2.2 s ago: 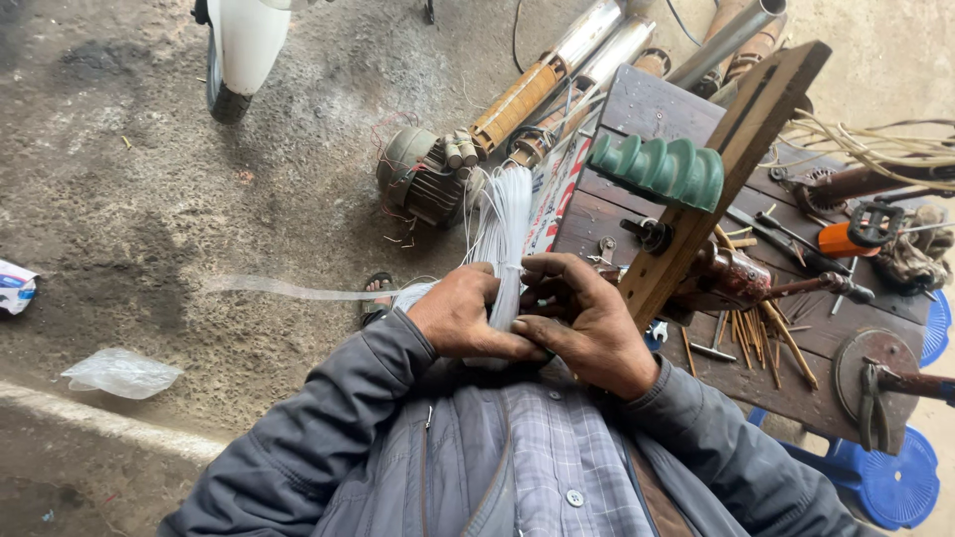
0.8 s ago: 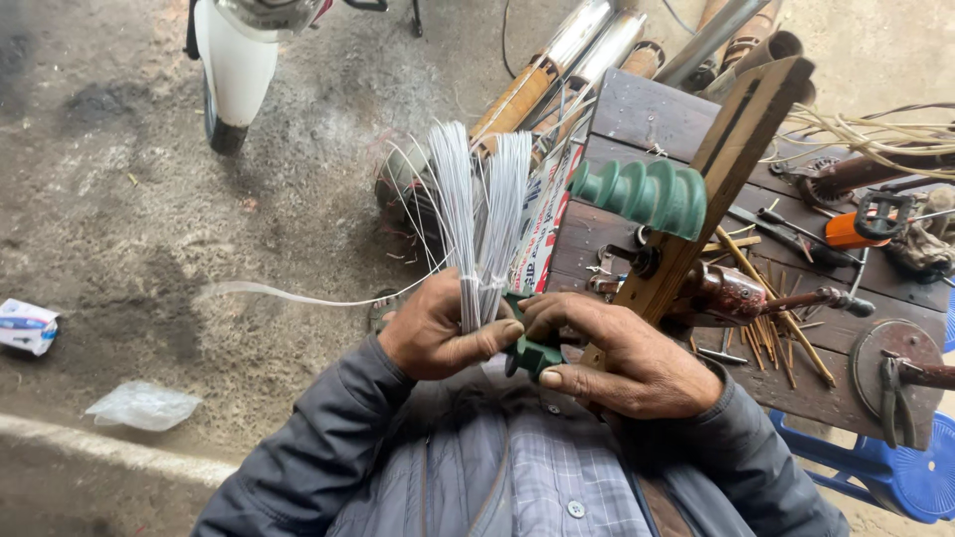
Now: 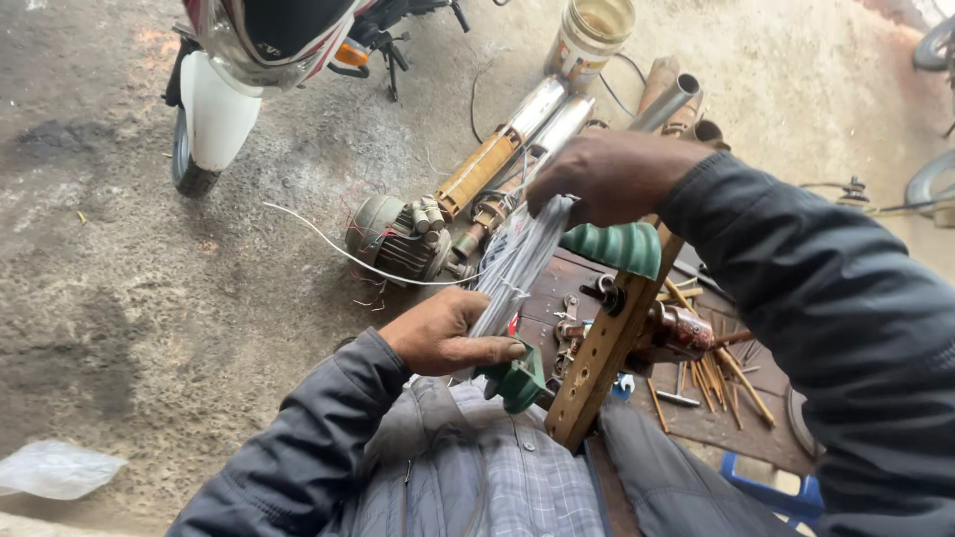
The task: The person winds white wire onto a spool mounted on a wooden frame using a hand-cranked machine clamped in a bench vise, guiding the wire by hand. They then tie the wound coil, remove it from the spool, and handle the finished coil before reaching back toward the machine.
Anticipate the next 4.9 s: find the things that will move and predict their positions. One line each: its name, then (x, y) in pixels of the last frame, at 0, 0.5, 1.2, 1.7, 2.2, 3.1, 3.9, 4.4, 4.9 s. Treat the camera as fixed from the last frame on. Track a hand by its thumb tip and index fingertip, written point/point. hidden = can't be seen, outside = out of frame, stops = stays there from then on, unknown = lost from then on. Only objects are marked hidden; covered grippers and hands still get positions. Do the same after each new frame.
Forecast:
coil of white wire: (516, 272) (519, 266) (546, 278) (532, 295) (538, 301) (536, 298) (528, 294) (511, 295) (540, 303)
green stepped spool: (516, 379) (531, 358) (552, 393) (535, 397) (539, 401) (545, 393) (543, 388) (532, 386) (555, 383)
slotted wooden bar: (627, 306) (627, 306) (627, 306) (627, 306) (627, 306) (627, 306) (630, 329) (644, 325) (629, 315)
left hand: (518, 353)/(502, 349) (528, 316)/(529, 323) (549, 364)/(533, 368) (517, 428)/(518, 371) (517, 439)/(523, 380) (531, 425)/(536, 374) (532, 416)/(526, 370) (518, 419)/(524, 367) (501, 345)/(520, 352)
right hand: (555, 226)/(530, 220) (572, 207)/(531, 208) (577, 225)/(552, 220) (581, 233)/(562, 216) (684, 363)/(682, 363) (580, 424)/(574, 406) (563, 422)/(552, 401) (562, 418)/(559, 401) (582, 410)/(572, 390)

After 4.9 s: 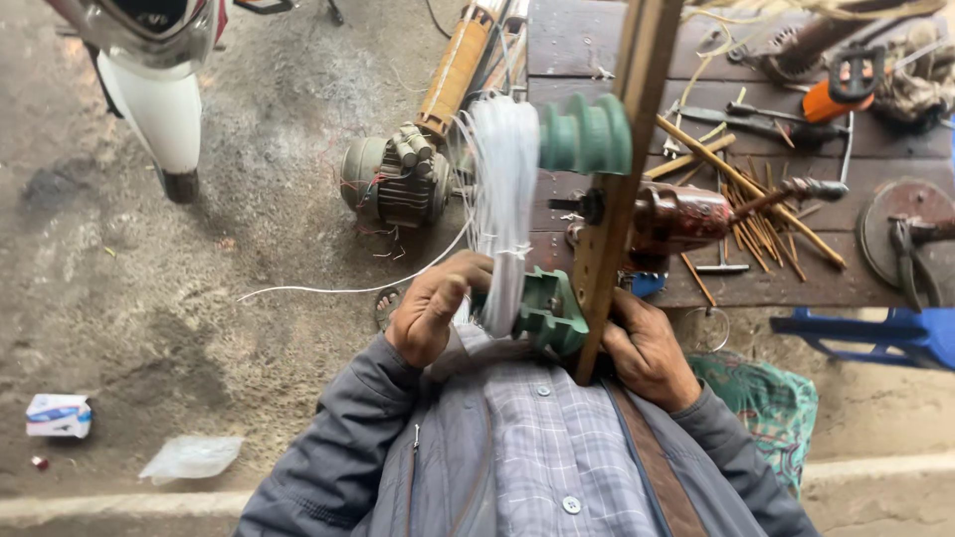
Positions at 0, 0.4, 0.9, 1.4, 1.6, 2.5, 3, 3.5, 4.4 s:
coil of white wire: (504, 216) (509, 196) (502, 198) (482, 204) (484, 209) (478, 217) (477, 213) (480, 191) (471, 208)
green stepped spool: (549, 312) (552, 311) (545, 301) (531, 294) (530, 296) (531, 308) (526, 316) (523, 327) (521, 329)
slotted wooden bar: (619, 201) (621, 181) (623, 181) (622, 185) (620, 190) (610, 197) (609, 184) stops
left hand: (465, 287)/(501, 283) (528, 313)/(527, 272) (518, 294)/(528, 265) (503, 307)/(513, 258) (500, 316)/(514, 269) (487, 344)/(517, 289) (519, 359)/(530, 304) (514, 293)/(512, 295) (515, 345)/(520, 297)
right hand: (606, 319)/(590, 298) (617, 315)/(598, 292) (551, 352)/(544, 286) (537, 348)/(531, 281) (541, 357)/(527, 293) (552, 361)/(530, 303) (576, 351)/(568, 306) (506, 232)/(521, 161) (548, 278)/(546, 235)

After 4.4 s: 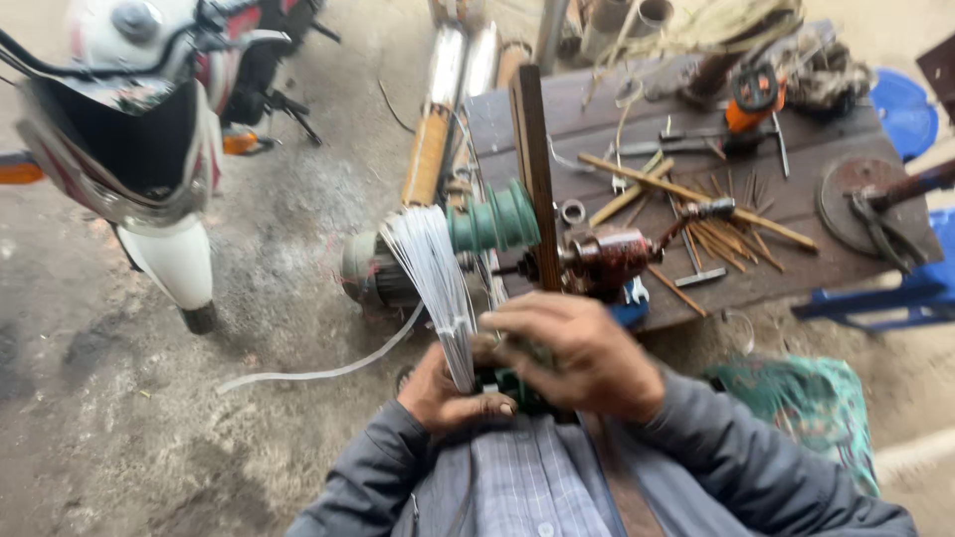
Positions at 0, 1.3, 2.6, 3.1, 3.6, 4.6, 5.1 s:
right hand: (509, 346)/(497, 311) (600, 347)/(595, 340) (619, 290)/(630, 280) (638, 318)/(642, 305) (588, 369)/(580, 356) (599, 378)/(585, 357) (573, 373)/(570, 351)

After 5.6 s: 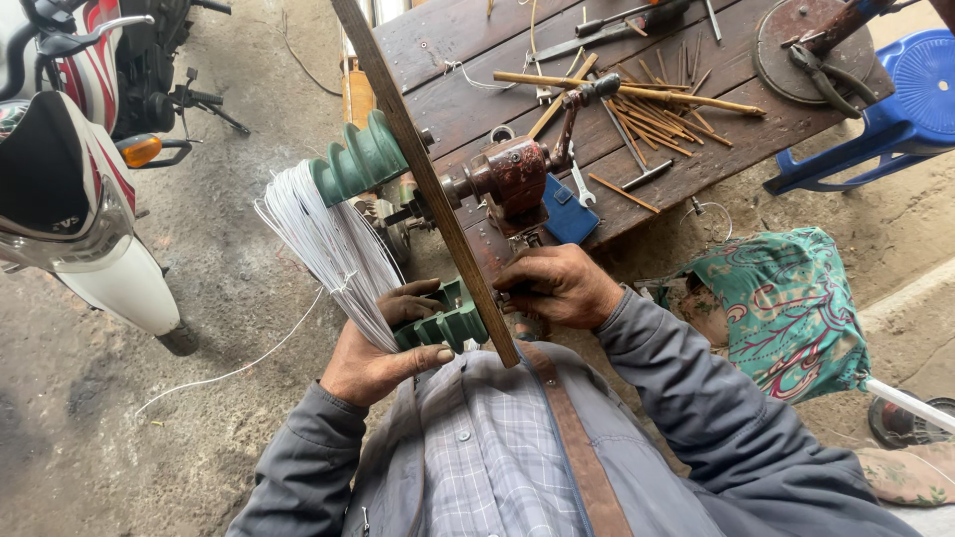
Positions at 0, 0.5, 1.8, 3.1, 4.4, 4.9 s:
right hand: (509, 305)/(499, 283) (512, 305)/(501, 286) (512, 306)/(504, 291) (504, 299)/(504, 294) (527, 312)/(497, 292) (516, 308)/(501, 283)

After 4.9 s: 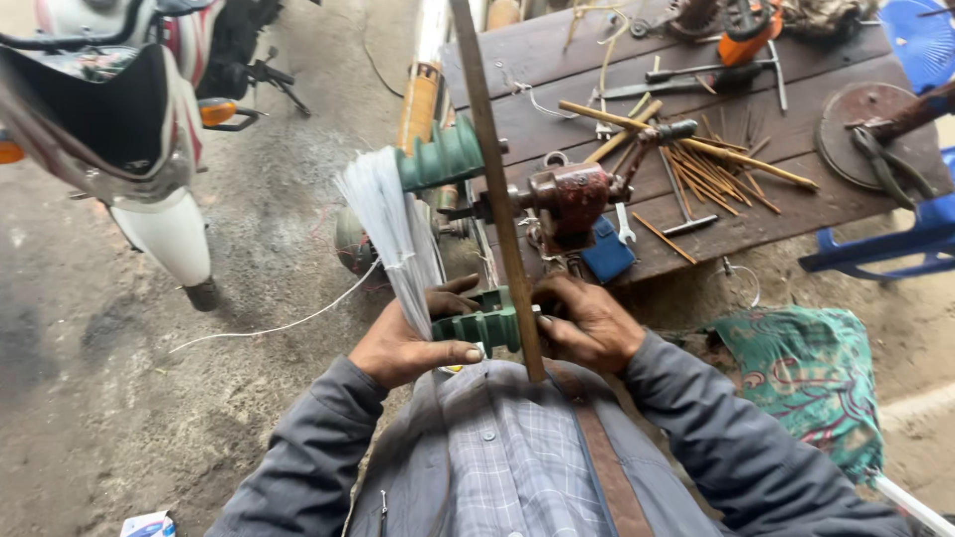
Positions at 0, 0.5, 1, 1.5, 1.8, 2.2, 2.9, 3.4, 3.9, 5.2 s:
coil of white wire: (394, 239) (398, 244) (415, 244) (397, 244) (391, 244) (396, 244) (400, 235) (403, 234) (405, 230) (397, 235)
small silver wrench: (622, 221) (622, 221) (625, 219) (628, 217) (630, 216) (659, 212) (540, 319) (544, 324) hidden (576, 333)
left hand: (473, 362)/(473, 319) (483, 366)/(480, 323) (488, 363)/(483, 317) (487, 363)/(485, 318) (486, 355)/(476, 315) (481, 354)/(479, 312) (468, 339)/(466, 309) (470, 339)/(470, 308) (483, 342)/(482, 290) (476, 347)/(478, 299)
right hand: (551, 325)/(540, 299) (546, 312)/(543, 312) (562, 299)/(552, 317) (574, 292)/(571, 316) (611, 200)/(632, 212) (637, 220)/(629, 236) (540, 328)/(543, 315) (544, 358)/(559, 322) (566, 264)/(569, 247) (562, 374)/(576, 351)

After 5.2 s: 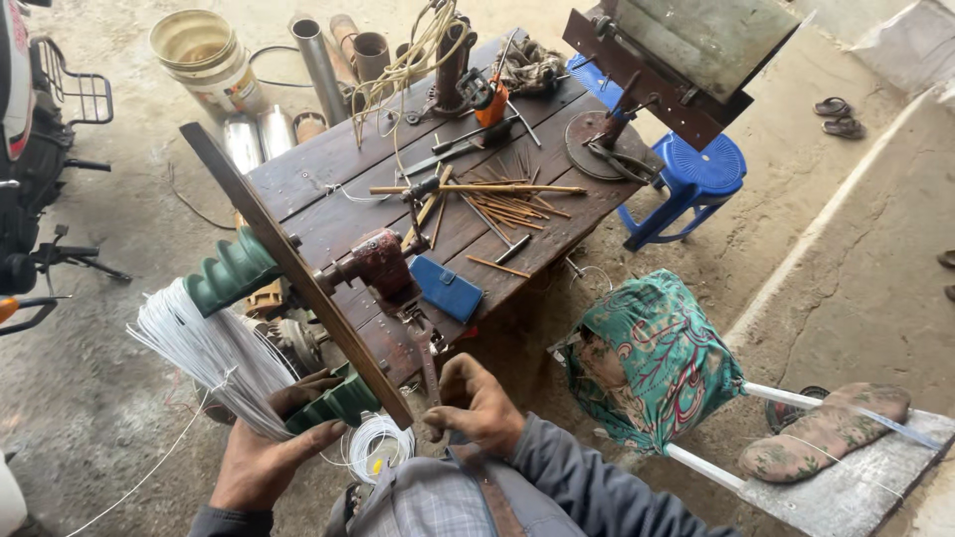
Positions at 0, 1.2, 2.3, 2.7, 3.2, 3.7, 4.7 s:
slotted wooden bar: (303, 280) (313, 292) (320, 291) (328, 292) (338, 281) (324, 286) (342, 285)
small silver wrench: (430, 376) (390, 373) (397, 373) (397, 378) (408, 377) (404, 376) hidden
left hand: (337, 430)/(331, 385) (324, 433)/(315, 405) (328, 436)/(319, 410) (338, 434)/(327, 411) (341, 426)/(336, 391) (335, 434)/(325, 412) (338, 431)/(327, 384)
right hand: (431, 418)/(437, 391) (390, 377)/(379, 349) (409, 377)/(386, 360) (403, 380)/(385, 360) (407, 359)/(399, 382) (413, 376)/(388, 358) (391, 358)/(388, 377)

